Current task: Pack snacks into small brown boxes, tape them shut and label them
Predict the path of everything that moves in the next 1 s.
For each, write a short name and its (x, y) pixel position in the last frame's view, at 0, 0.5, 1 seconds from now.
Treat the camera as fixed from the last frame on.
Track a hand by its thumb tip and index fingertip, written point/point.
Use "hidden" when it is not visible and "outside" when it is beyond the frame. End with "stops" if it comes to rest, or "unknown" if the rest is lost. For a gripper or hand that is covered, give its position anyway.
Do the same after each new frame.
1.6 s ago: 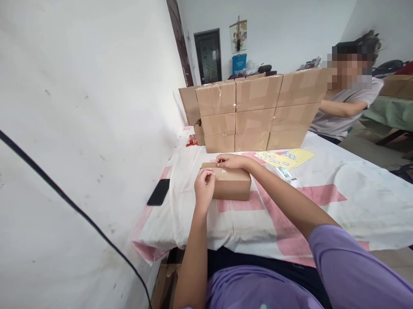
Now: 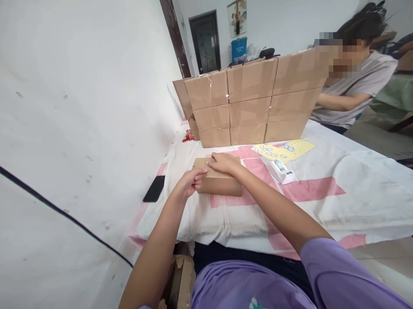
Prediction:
left hand: (208, 169)/(206, 172) (200, 169)/(199, 168) (209, 175)/(210, 170)

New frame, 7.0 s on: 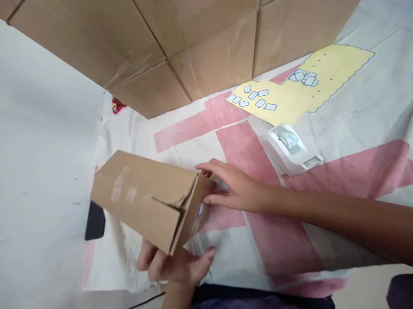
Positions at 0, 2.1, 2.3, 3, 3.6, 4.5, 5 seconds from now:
small brown cardboard box: (152, 199) hidden outside stops
small brown cardboard box: hidden (90, 76) (90, 76) (80, 74) outside outside outside
red snack bag: (118, 106) (118, 106) (118, 106) (94, 91) outside (38, 240) outside
left hand: (208, 233)/(158, 246) (119, 177)/(130, 169) (115, 130)/(109, 121) (85, 105)/(86, 101) outside unknown

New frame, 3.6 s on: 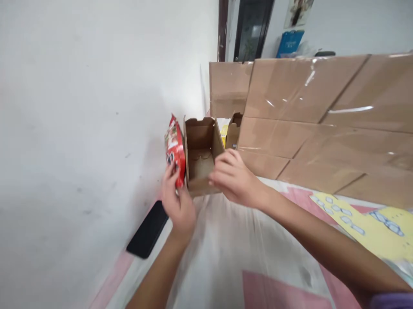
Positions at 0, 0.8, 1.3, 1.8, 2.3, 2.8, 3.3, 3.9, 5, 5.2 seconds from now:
small brown cardboard box: (203, 154) hidden hidden hidden hidden outside outside outside outside outside
red snack bag: (175, 151) (246, 270) outside outside hidden hidden hidden hidden hidden hidden

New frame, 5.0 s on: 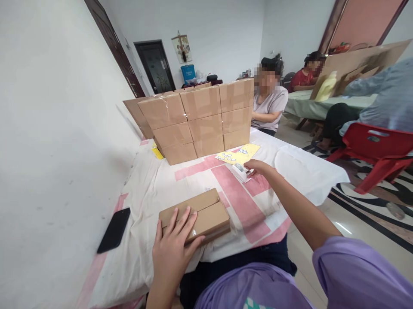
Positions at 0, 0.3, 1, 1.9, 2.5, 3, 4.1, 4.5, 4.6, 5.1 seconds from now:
right hand: (241, 168)/(244, 166) (244, 166)/(247, 167) (240, 168)/(245, 169) (247, 172)/(249, 167) (249, 171)/(254, 170) (250, 170)/(256, 171) (251, 172)/(258, 172) (249, 173)/(255, 174) (244, 175)/(250, 175) (200, 211)/(199, 205)

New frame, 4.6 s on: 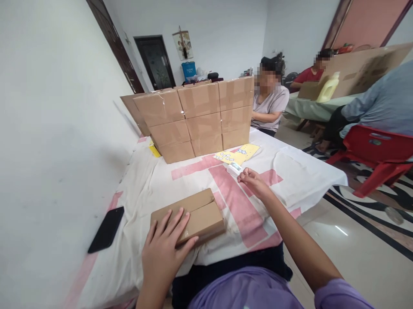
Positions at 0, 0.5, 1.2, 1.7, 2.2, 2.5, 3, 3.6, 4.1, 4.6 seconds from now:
left hand: (192, 233)/(188, 213) (192, 233)/(182, 219) (191, 232)/(181, 221) (191, 232)/(182, 216) (192, 233)/(183, 218) (192, 234)/(186, 220) (191, 232)/(185, 218) (191, 232)/(180, 216) (190, 232)/(186, 220) (191, 232)/(186, 220)
right hand: (241, 177)/(248, 176) (193, 214)/(192, 208) (188, 216)/(181, 214) (187, 210)/(183, 214) (182, 211)/(181, 215) (182, 212)/(180, 214) (188, 208)/(181, 206) (183, 212)/(178, 214) (181, 215)/(179, 206) (182, 211)/(186, 194)

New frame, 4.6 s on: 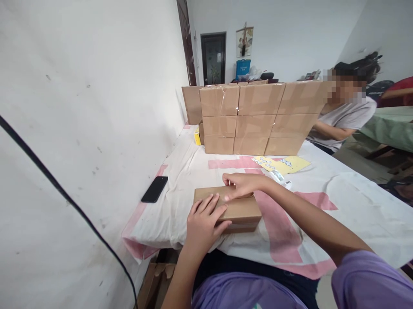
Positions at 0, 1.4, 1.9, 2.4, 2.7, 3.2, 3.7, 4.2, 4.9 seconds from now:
left hand: (229, 219)/(226, 206) (223, 206)/(226, 198) (227, 195)/(230, 188) stops

